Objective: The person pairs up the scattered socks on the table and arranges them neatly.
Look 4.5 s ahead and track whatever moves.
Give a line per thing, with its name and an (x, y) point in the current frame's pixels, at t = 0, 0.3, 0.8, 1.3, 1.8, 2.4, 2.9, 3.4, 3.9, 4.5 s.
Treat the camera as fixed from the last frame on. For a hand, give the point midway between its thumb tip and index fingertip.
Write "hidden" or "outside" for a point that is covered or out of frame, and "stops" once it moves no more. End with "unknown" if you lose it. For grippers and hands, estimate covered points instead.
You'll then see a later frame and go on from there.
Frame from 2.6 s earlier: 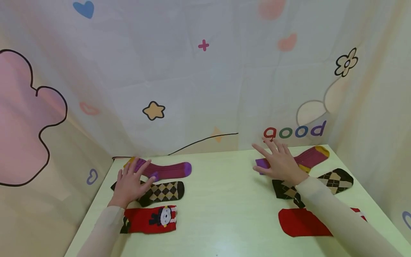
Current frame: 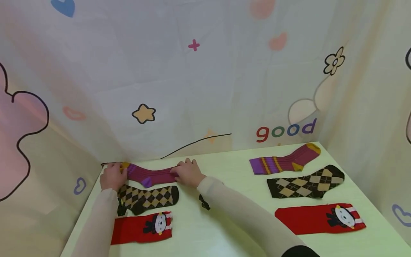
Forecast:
magenta sock with yellow cuff and purple toe: (150, 176) (150, 176) (150, 176) (150, 176) (150, 177) (151, 176) (150, 176) (150, 176) (150, 171) (155, 169)
right hand: (178, 172) (178, 172) (178, 172) (178, 172) (179, 172) (178, 172) (178, 171) (178, 169) (182, 165) (187, 162)

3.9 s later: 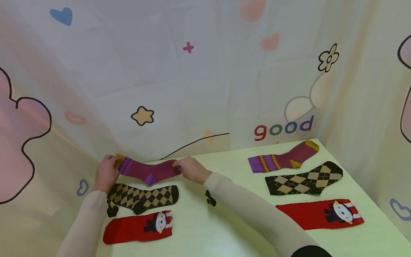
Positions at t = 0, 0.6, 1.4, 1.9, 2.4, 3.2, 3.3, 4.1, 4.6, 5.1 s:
magenta sock with yellow cuff and purple toe: (150, 172) (154, 169) (167, 171) (178, 175) (191, 179) (211, 192) (214, 195) (227, 213) (230, 219) (231, 222)
left hand: (127, 160) (129, 158) (140, 160) (149, 165) (159, 169) (175, 182) (177, 185) (189, 202) (193, 208) (195, 210)
right hand: (181, 165) (186, 162) (200, 160) (214, 161) (229, 163) (249, 173) (252, 175) (263, 188) (263, 193) (261, 196)

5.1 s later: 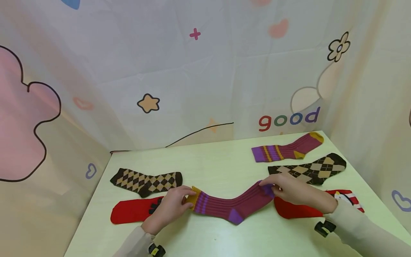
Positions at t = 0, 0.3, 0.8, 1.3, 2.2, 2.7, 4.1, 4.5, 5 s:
left hand: (198, 195) (199, 196) (198, 196) (197, 197) (197, 197) (197, 197) (208, 181) (220, 172) (236, 160)
right hand: (263, 184) (261, 185) (260, 185) (260, 184) (262, 186) (262, 187) (268, 173) (271, 165) (277, 151)

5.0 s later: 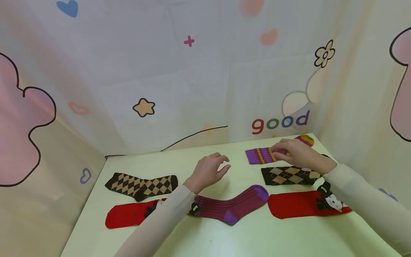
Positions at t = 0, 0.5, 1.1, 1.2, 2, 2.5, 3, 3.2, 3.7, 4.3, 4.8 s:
left hand: (230, 162) (242, 152) (248, 145) (248, 145) (257, 147) (257, 151) (256, 153) stops
right hand: (269, 153) (273, 144) (277, 137) (277, 137) (284, 138) (285, 139) (287, 141) (288, 142) stops

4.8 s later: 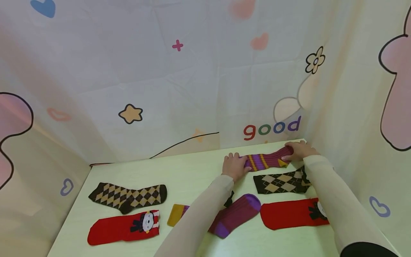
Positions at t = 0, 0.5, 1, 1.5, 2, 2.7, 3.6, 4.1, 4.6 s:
magenta sock with yellow stripes and yellow toe: (275, 159) (274, 160) (274, 160) (274, 159) (273, 158) (270, 152) (271, 152) (270, 152) (268, 156)
left hand: (248, 161) (248, 163) (245, 162) (246, 159) (246, 155) (243, 151) (240, 148) (239, 149) (236, 153)
right hand: (281, 150) (281, 150) (282, 152) (288, 143) (288, 142) (289, 139) (291, 134) (290, 135) (288, 137)

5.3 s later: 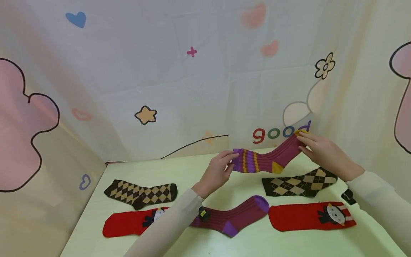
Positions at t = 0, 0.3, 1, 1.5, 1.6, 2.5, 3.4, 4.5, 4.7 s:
magenta sock with yellow stripes and yellow toe: (270, 161) (267, 163) (262, 167) (261, 170) (260, 170) (254, 174) (243, 183) (232, 197) (230, 200)
left hand: (237, 158) (232, 161) (227, 165) (225, 168) (224, 168) (217, 172) (204, 178) (192, 190) (190, 193)
right hand: (294, 144) (292, 145) (288, 148) (283, 150) (283, 150) (281, 156) (272, 168) (265, 182) (263, 185)

